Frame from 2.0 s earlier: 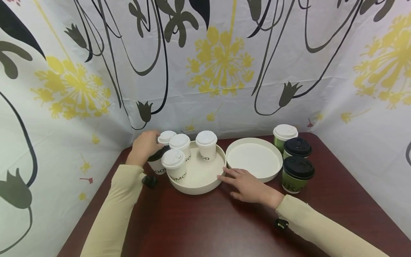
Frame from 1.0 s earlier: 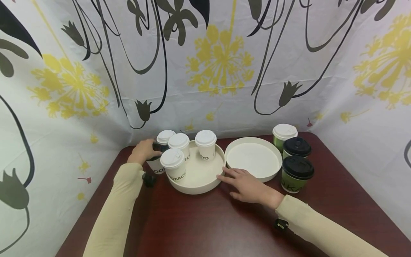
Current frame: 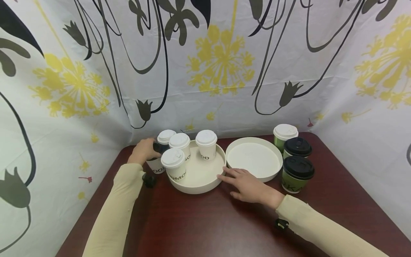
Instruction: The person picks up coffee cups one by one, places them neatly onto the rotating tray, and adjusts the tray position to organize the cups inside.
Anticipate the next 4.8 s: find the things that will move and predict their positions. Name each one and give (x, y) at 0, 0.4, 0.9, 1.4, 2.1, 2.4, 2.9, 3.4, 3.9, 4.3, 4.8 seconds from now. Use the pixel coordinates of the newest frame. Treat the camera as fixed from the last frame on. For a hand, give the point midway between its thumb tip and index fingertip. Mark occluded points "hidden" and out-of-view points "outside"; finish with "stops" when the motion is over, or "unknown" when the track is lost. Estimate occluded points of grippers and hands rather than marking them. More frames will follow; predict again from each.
white paper cup with black lid: (156, 158) (155, 157) (154, 154) (152, 148) (153, 141) (153, 138) (154, 136) (158, 133) (164, 133) (170, 132) (177, 133)
left hand: (162, 151) (162, 149) (161, 145) (157, 139) (156, 130) (156, 127) (157, 124) (162, 122) (168, 121) (175, 122) (181, 123)

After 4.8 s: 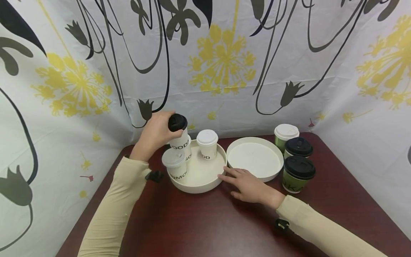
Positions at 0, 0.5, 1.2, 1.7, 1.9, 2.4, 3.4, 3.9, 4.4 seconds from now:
white paper cup with black lid: (178, 132) (181, 134) (189, 141) (191, 145) (192, 147) (194, 153) (196, 166) (196, 169) (195, 170)
left hand: (182, 123) (186, 124) (194, 130) (197, 134) (198, 136) (200, 144) (203, 157) (203, 161) (203, 163)

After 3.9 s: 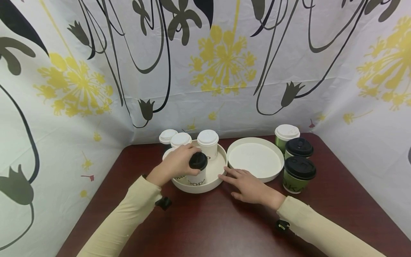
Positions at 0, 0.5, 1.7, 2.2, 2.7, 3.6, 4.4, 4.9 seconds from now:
white paper cup with black lid: (196, 168) (196, 170) (196, 170) (196, 171) (196, 171) (186, 171) stops
left hand: (204, 161) (204, 162) (204, 165) (204, 166) (204, 166) (222, 193) (216, 201) (215, 201)

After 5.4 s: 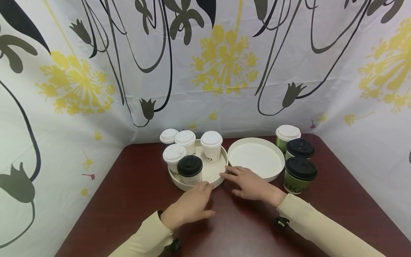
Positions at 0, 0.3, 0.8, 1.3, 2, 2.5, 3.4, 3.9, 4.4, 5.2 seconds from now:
left hand: (217, 199) (222, 196) (217, 196) (211, 195) (210, 190) (199, 149) (183, 120) (180, 121) (176, 128) (174, 131)

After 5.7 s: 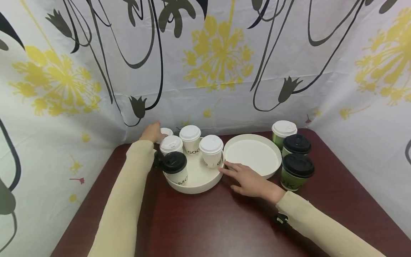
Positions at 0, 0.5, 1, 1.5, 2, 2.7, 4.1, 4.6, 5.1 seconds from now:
dark paper cup with white lid: (164, 136) (163, 133) (162, 126) (165, 120) (168, 117) (177, 118) (190, 131) (192, 140) (197, 153)
left hand: (166, 130) (165, 128) (162, 115) (165, 106) (169, 102) (179, 103) (192, 117) (195, 127) (201, 141)

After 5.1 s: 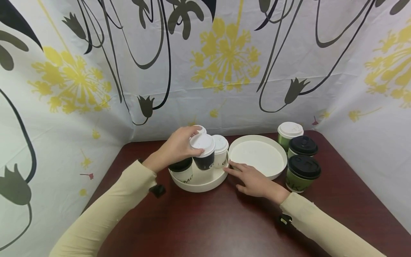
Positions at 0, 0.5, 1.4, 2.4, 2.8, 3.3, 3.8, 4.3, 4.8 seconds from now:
dark paper cup with white lid: (203, 151) (205, 164) (206, 168) stops
left hand: (207, 140) (210, 153) (209, 159) (209, 160) (225, 164) (253, 184) (255, 178) stops

